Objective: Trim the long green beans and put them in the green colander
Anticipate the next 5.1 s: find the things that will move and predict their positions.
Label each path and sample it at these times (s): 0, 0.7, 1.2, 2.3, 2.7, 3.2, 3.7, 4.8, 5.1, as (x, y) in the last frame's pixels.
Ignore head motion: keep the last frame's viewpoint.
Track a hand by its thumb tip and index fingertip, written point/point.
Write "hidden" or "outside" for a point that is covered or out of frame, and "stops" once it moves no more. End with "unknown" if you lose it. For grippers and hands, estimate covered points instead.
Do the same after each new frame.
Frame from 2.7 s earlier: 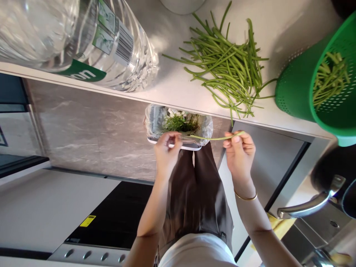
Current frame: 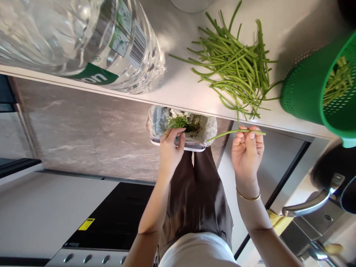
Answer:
long green bean: (235, 132) (221, 141) (211, 150) (260, 139) hidden hidden hidden hidden hidden
left hand: (185, 135)/(186, 132) (202, 147)/(207, 146) (171, 126)/(174, 124) (182, 128)/(184, 124) (206, 132)/(208, 124) (210, 111)/(214, 103) (216, 97)/(214, 89) (198, 96)/(198, 98) (203, 101)/(205, 100)
right hand: (251, 133)/(249, 128) (226, 134)/(223, 129) (212, 146)/(205, 140) (263, 135)/(262, 121) (268, 98)/(264, 81) (224, 97)/(216, 89) (233, 100)/(224, 93) (221, 106)/(217, 92) (220, 103)/(216, 102)

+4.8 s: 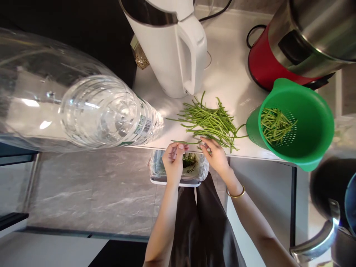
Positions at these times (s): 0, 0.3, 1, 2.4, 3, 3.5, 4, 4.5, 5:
long green bean: hidden hidden (214, 151) (219, 164) (202, 171) (193, 167) (181, 179) (200, 171) (203, 164)
left hand: (183, 145)/(184, 145) (186, 148)/(188, 146) (188, 181)/(194, 174) (152, 176)/(152, 173) (186, 189)/(189, 184) (183, 191)/(185, 189) (179, 188)/(182, 186) (148, 167)/(148, 165) (146, 170)/(146, 168)
right hand: (203, 146)/(199, 137) (201, 145)/(200, 144) (197, 165)/(199, 167) (219, 185)/(217, 183) (197, 179)/(195, 176) (190, 183)/(187, 174) (191, 197)/(183, 191) (209, 188)/(202, 183) (209, 180)/(204, 176)

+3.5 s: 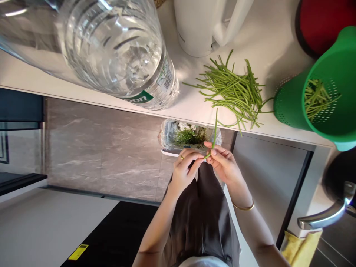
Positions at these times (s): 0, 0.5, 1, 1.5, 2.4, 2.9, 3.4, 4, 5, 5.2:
long green bean: (215, 136) (200, 148) (217, 145) (219, 139) (221, 132) (220, 132) (204, 152) (246, 163) (235, 122) (236, 129)
left hand: (201, 160)/(204, 158) (199, 156)/(202, 154) (162, 135)/(161, 134) (159, 139)/(159, 137) (198, 148)/(201, 145) (200, 155)/(208, 150) (162, 146)/(165, 141) (182, 147)/(186, 140) (227, 126)/(229, 128) (237, 131)/(239, 129)
right hand: (211, 152)/(206, 144) (211, 165)/(201, 161) (226, 160)/(217, 156) (225, 154)/(218, 151) (216, 148)/(215, 146) (209, 144)/(210, 147) (216, 187)/(207, 175) (247, 183)/(234, 160) (240, 133)/(239, 135) (246, 128)/(235, 131)

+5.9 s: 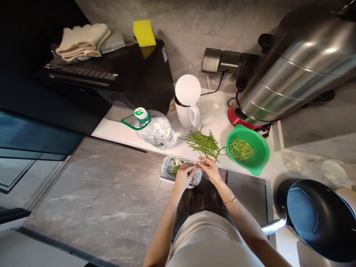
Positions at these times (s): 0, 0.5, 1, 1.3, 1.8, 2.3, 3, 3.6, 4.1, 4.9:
long green bean: (196, 165) (190, 169) (186, 169) (186, 172) (201, 172) (190, 172) (186, 174) (191, 172) (190, 175) (187, 177)
left hand: (195, 168)/(198, 166) (190, 174)/(192, 174) (184, 170)/(187, 169) (175, 161)/(177, 160) (177, 168)/(178, 168) (188, 175)/(192, 174) (167, 160)/(169, 160) (181, 171)/(182, 170) (190, 176)/(191, 176) (182, 169)/(184, 169)
right hand: (199, 162)/(199, 159) (191, 170)/(191, 169) (186, 173)/(186, 171) (187, 177)/(186, 177) (197, 179)/(196, 177) (193, 173)/(191, 174) (191, 182)/(190, 187) (195, 173)/(193, 172) (192, 173)/(192, 172) (189, 177)/(189, 178)

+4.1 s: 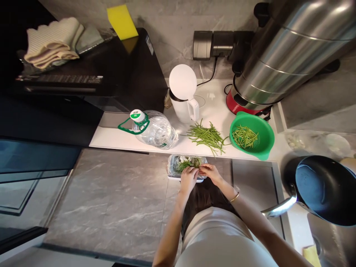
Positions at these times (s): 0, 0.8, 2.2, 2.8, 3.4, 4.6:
long green bean: hidden hidden (209, 143) (204, 156) (196, 166) (204, 172)
left hand: (198, 171)/(199, 171) (190, 166)/(191, 165) (199, 164)/(201, 162) (198, 152)/(200, 152) (194, 165)/(195, 169) (196, 163)/(198, 160)
right hand: (200, 168)/(200, 167) (198, 172)/(198, 173) (210, 145)/(208, 145) (209, 160)/(207, 157) (199, 167)/(196, 166) (199, 162)/(199, 163)

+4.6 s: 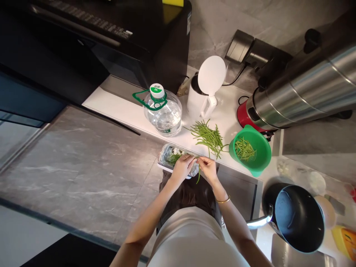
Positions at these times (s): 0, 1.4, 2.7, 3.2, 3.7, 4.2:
long green bean: (199, 171) (221, 152) (197, 161) (198, 161) (223, 154) (202, 158)
left hand: (195, 160)/(197, 157) (176, 168)/(179, 165) (197, 161)/(197, 163) (195, 160)/(196, 163) (171, 162)/(172, 164) (191, 158)/(193, 156)
right hand: (198, 159)/(196, 160) (226, 148)/(225, 149) (201, 165)/(196, 161) (202, 158)/(202, 155) (226, 154)/(227, 152) (207, 161)/(208, 159)

